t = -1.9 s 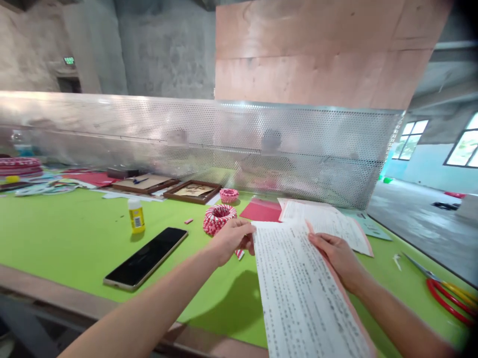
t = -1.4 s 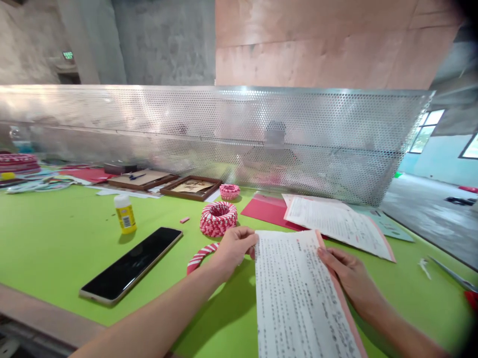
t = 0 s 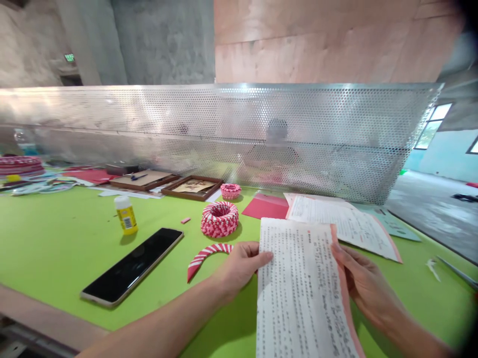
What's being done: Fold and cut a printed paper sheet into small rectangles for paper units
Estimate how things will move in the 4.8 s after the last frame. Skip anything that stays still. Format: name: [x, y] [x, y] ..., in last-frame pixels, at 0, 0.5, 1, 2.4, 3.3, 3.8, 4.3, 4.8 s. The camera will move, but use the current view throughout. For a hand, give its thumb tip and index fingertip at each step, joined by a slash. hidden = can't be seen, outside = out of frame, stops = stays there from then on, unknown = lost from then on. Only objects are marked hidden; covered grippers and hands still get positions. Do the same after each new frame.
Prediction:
printed paper sheet with pink border: [302, 283] [301, 277] [310, 269] [339, 237] [329, 249] [311, 274] [307, 269] [306, 269]
left hand: [278, 256]/[279, 261] [275, 252]/[276, 258] [284, 264]/[284, 268] [278, 256]/[278, 266] [288, 273]/[265, 291] [291, 250]/[290, 266] [285, 257]/[286, 273] [287, 257]/[289, 273]
right hand: [331, 250]/[324, 245] [323, 255]/[313, 254] [332, 249]/[325, 246] [368, 230]/[366, 233] [356, 235]/[352, 234] [331, 246]/[323, 243] [328, 251]/[320, 249] [328, 251]/[320, 248]

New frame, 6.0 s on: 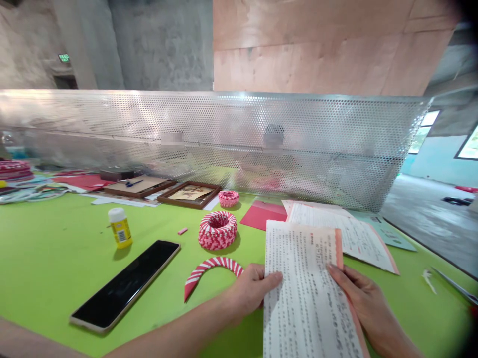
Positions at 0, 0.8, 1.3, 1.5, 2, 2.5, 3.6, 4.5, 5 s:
printed paper sheet with pink border: [308, 288] [304, 284] [310, 277] [310, 277] [303, 284] [303, 282] [307, 271] [286, 351] [301, 330]
left hand: [290, 276]/[289, 295] [284, 269]/[284, 286] unknown
right hand: [328, 267]/[321, 265] [325, 272]/[319, 272] [330, 268]/[323, 266] [330, 268]/[323, 266] [326, 270]/[320, 273] [331, 266]/[324, 268] [337, 264]/[330, 259] [316, 285]/[303, 284] unknown

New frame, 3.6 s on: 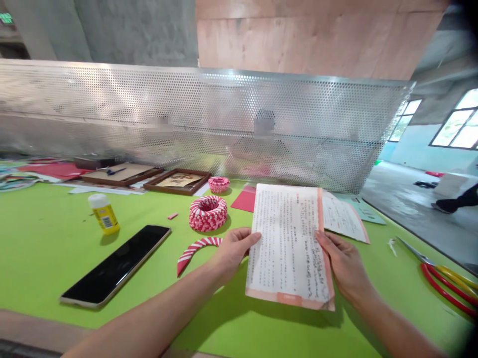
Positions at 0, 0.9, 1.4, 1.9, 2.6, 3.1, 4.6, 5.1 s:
printed paper sheet with pink border: [290, 243] [265, 302] [279, 284] [294, 286] [323, 245] [302, 214] [290, 285] [283, 284]
left hand: [264, 236]/[265, 241] [279, 261]/[270, 278] [265, 268]/[252, 291] [281, 259]/[268, 278] [239, 229]/[226, 252] [266, 219]/[268, 213] [302, 318]/[290, 270] [286, 268]/[275, 249]
right hand: [316, 235]/[310, 232] [293, 247]/[283, 249] unknown

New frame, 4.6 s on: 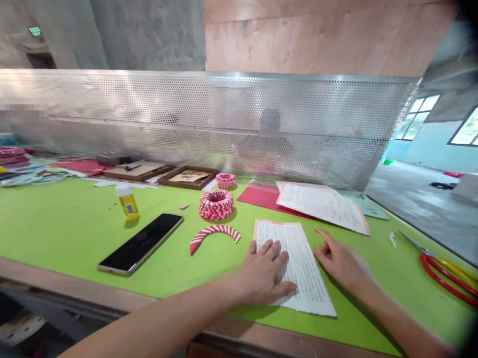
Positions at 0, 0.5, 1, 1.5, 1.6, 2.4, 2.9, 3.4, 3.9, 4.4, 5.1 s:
printed paper sheet with pink border: [289, 264] [283, 265] [283, 264] [283, 265] [282, 264] [280, 263] [284, 262] [285, 264] [290, 237] [289, 233] [280, 229]
left hand: [298, 289]/[290, 253] [286, 250]/[277, 236] [286, 253]/[270, 227] [286, 250]/[270, 224] [281, 245]/[268, 225] [240, 230]/[243, 225] [292, 259]/[288, 244] [290, 258]/[282, 250] [268, 214]/[253, 201] [276, 226]/[279, 232] [271, 221]/[272, 226]
right hand: [316, 247]/[314, 229] [299, 265]/[290, 250] [298, 267]/[290, 250] [297, 267]/[289, 249] [297, 267]/[289, 250] [299, 265]/[291, 249] [308, 249]/[303, 234] [304, 234]/[307, 228] [309, 229]/[304, 229] [313, 228]/[304, 225] [413, 239]/[414, 229]

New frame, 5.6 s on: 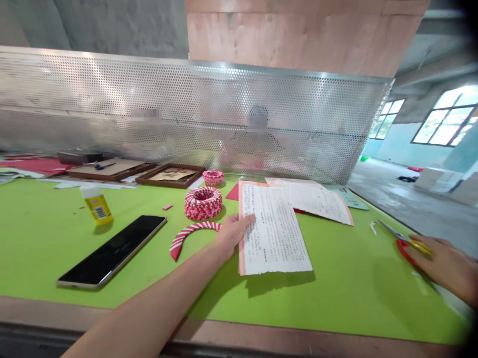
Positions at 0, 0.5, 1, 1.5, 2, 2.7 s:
printed paper sheet with pink border: [270, 226] [273, 251] [274, 252] [272, 252] [270, 251] [273, 256]
left hand: [258, 219]/[262, 222] [258, 234]/[258, 221] [331, 345]/[326, 290] [311, 306]/[319, 293] [310, 302]/[313, 290] [292, 246]/[297, 238]
right hand: [397, 245]/[398, 235] [290, 263]/[281, 243] [302, 252]/[295, 229] [293, 223]/[295, 205] [300, 212]/[299, 202] [302, 258]/[291, 243]

